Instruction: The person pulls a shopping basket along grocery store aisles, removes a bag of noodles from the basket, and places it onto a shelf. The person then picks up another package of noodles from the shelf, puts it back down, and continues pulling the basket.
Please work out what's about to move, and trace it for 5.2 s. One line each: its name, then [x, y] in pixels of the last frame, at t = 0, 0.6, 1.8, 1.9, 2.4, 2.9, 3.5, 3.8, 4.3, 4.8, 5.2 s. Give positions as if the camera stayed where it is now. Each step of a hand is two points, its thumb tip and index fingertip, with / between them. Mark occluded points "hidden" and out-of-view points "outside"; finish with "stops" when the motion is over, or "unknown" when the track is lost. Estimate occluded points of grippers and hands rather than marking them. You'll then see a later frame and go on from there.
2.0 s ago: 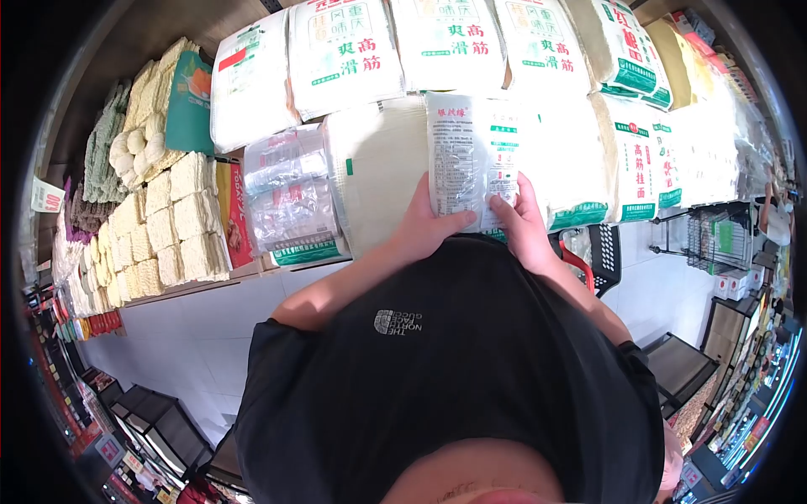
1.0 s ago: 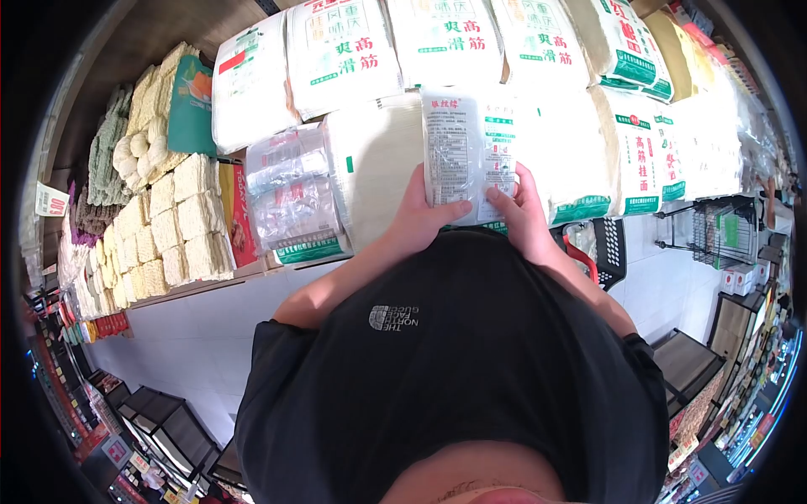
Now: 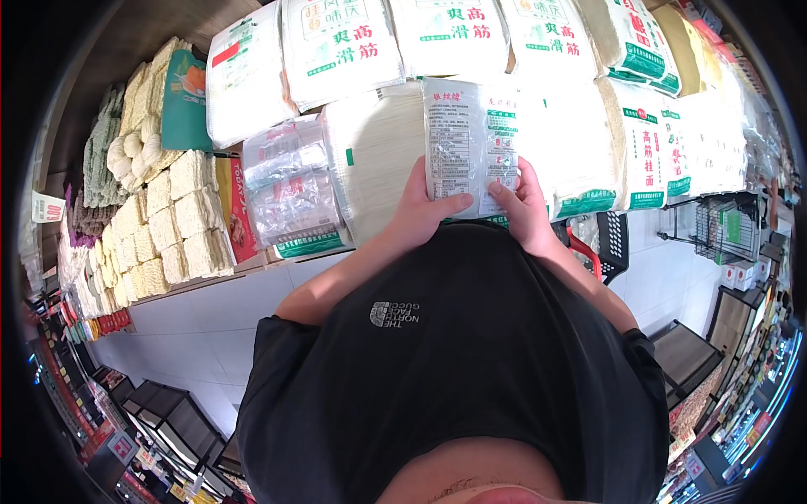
clear bag of vermicelli noodles: [470, 147] [471, 149] [484, 160] [493, 163] [546, 188] [585, 222] [602, 233] [596, 238] [589, 239] [589, 240] [589, 247]
left hand: [467, 198]/[452, 154] [466, 199]/[452, 157] [481, 213]/[464, 170] [489, 216]/[471, 173] [539, 244]/[521, 192] [581, 274]/[566, 224] [592, 282]/[580, 233] [587, 286]/[576, 238] [579, 289]/[568, 241] [578, 287]/[568, 243] [570, 281]/[560, 241]
right hand: [492, 186]/[499, 154] [492, 187]/[499, 155] [504, 199]/[511, 164] [513, 203]/[520, 167] [556, 227]/[562, 188] [586, 252]/[591, 211] [599, 263]/[605, 224] [594, 267]/[601, 227] [589, 269]/[596, 229] [585, 268]/[598, 228] [580, 282]/[607, 256]

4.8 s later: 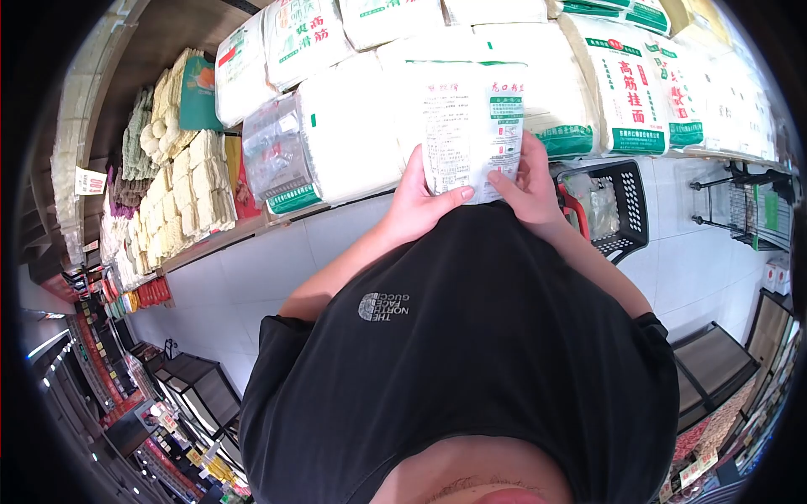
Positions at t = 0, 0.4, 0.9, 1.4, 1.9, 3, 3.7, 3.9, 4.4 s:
clear bag of vermicelli noodles: [473, 134] [460, 135] [448, 117] [475, 88] outside hidden hidden hidden hidden
left hand: [470, 190]/[454, 144] [461, 185]/[446, 143] [439, 180]/[432, 122] [436, 151]/[439, 136] [396, 27]/outside unknown
right hand: [494, 176]/[512, 132] [482, 189]/[493, 144] [461, 198]/[465, 143] [506, 144]/[504, 107] [504, 146]/[519, 105] [553, 237]/[590, 228] [565, 241]/[586, 229] [578, 254]/[581, 259] [573, 252]/[574, 254]

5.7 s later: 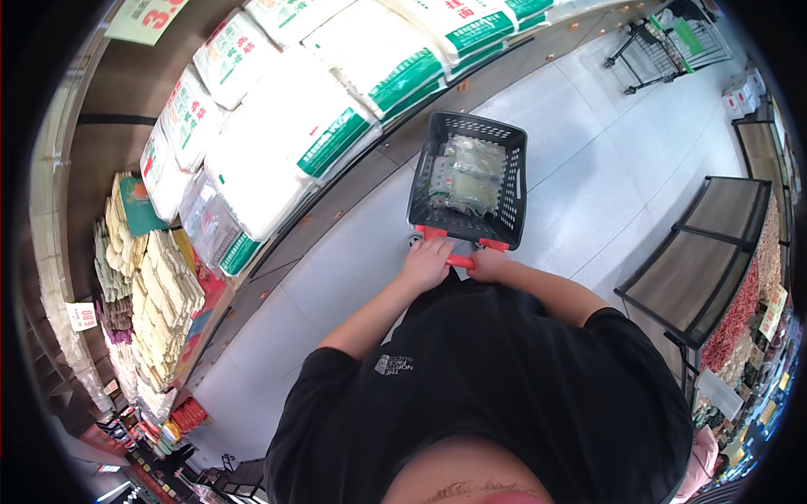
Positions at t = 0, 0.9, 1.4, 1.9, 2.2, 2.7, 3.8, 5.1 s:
black wheeled shopping basket with red handle: [469, 180] [466, 230] [427, 277] [392, 287] [366, 289] [333, 294] [281, 305] [249, 338]
left hand: [448, 270]/[449, 242] [493, 303]/[486, 304] [506, 302]/[499, 303] [484, 281]/[483, 281] [463, 278]/[460, 277] [416, 283]/[416, 284] [349, 303]/[353, 305] [291, 324]/[295, 322]
right hand: [472, 271]/[477, 269] [513, 289]/[513, 287] [511, 287]/[506, 276] [481, 260]/[472, 253] [453, 258]/[441, 254] [406, 265]/[394, 260] [335, 285]/[326, 283] [278, 311]/[271, 309]

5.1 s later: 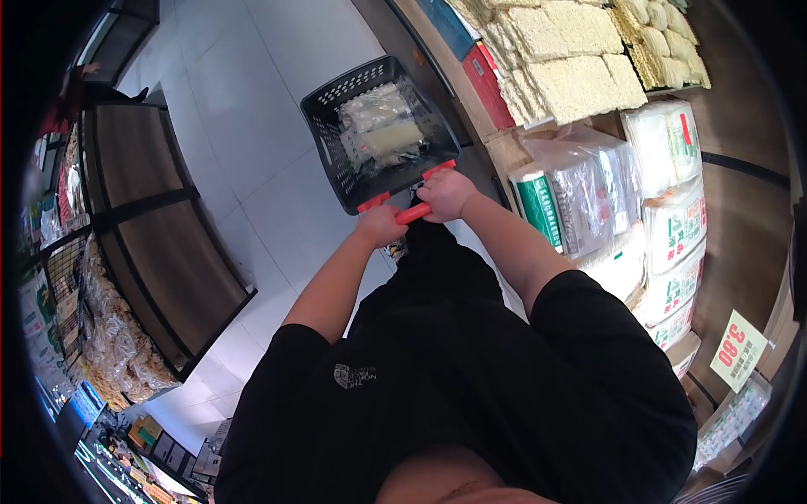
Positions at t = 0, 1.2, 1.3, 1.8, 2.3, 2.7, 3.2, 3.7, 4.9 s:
black wheeled shopping basket with red handle: [380, 134] [318, 36] [311, 29] [303, 2] outside outside outside outside outside
left hand: [401, 229]/[397, 224] [333, 117]/[333, 118] [329, 105]/[328, 107] [313, 59]/[312, 62] [289, 26]/[289, 27] [274, 1]/[271, 6] outside outside outside
right hand: [427, 214]/[430, 199] [361, 105]/[368, 94] [354, 90]/[362, 81] [339, 42]/[344, 35] [312, 4]/outside outside outside outside outside

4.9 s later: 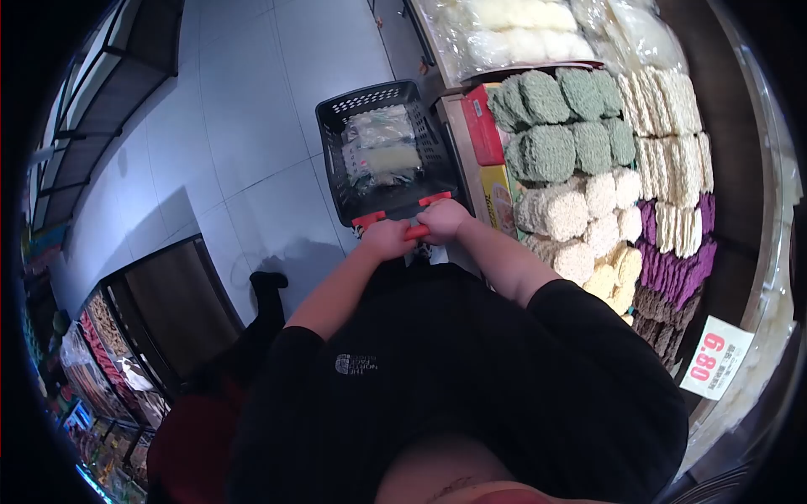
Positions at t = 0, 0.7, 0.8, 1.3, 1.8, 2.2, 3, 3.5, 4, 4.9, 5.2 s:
black wheeled shopping basket with red handle: [385, 152] [373, 74] [373, 62] [365, 31] [341, 4] outside outside outside outside outside outside
left hand: [413, 243]/[403, 235] [396, 156]/[379, 153] [392, 142]/[375, 141] [376, 96]/[360, 98] [360, 49]/[351, 55] [345, 32]/[344, 36] outside outside outside outside outside
right hand: [425, 238]/[430, 226] [398, 154]/[403, 142] [395, 139]/[400, 127] [379, 95]/[385, 85] [368, 51]/[376, 47] [360, 32]/[367, 28] outside outside outside outside outside

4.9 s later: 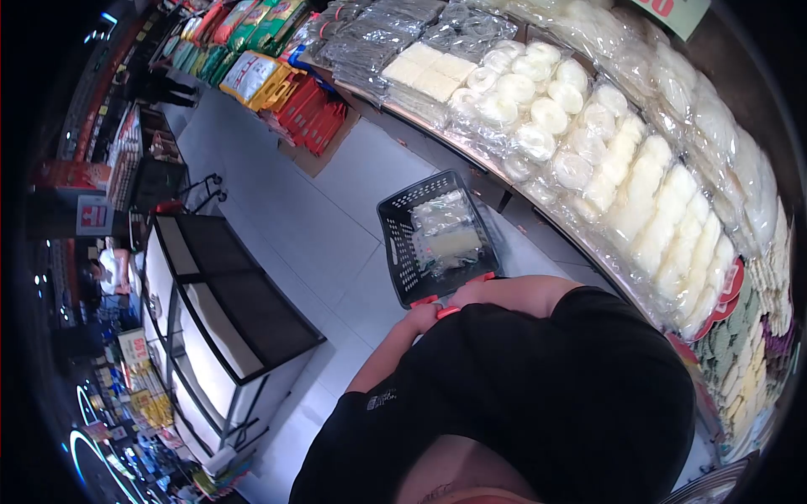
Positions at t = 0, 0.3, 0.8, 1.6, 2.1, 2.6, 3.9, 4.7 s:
black wheeled shopping basket with red handle: [438, 238] [438, 227] [400, 235] [437, 312] [463, 344] [464, 318] [445, 261] [402, 195]
left hand: [446, 322]/[439, 317] [438, 295]/[437, 299] [396, 306]/[398, 302] [398, 349]/[405, 344] [396, 354]/[416, 354] [169, 316]/[172, 313] [313, 93]/[320, 92] [320, 128]/[330, 125]
right hand: [457, 314]/[454, 308] [448, 300]/[446, 298] [411, 307]/[416, 302] [410, 353]/[412, 351] [418, 368]/[424, 367] [434, 313]/[443, 322] [413, 271]/[421, 275] [326, 211]/[338, 212]

